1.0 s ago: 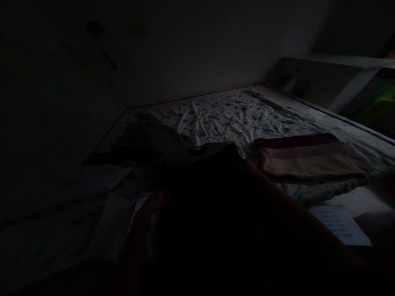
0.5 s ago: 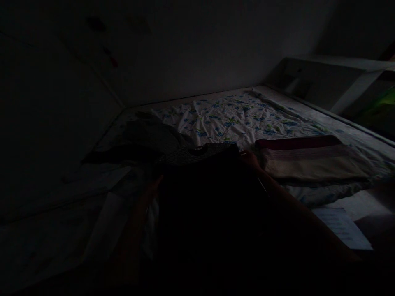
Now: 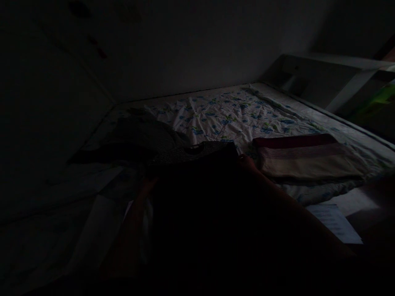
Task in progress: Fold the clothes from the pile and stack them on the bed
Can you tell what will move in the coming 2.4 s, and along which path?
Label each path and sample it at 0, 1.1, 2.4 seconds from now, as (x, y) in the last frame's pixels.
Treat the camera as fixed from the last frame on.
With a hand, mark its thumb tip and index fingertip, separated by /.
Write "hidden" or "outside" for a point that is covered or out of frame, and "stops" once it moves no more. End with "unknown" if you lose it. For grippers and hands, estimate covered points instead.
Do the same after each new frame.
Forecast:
left hand: (161, 176)/(158, 172) (177, 191)/(182, 181) (170, 193)/(175, 188)

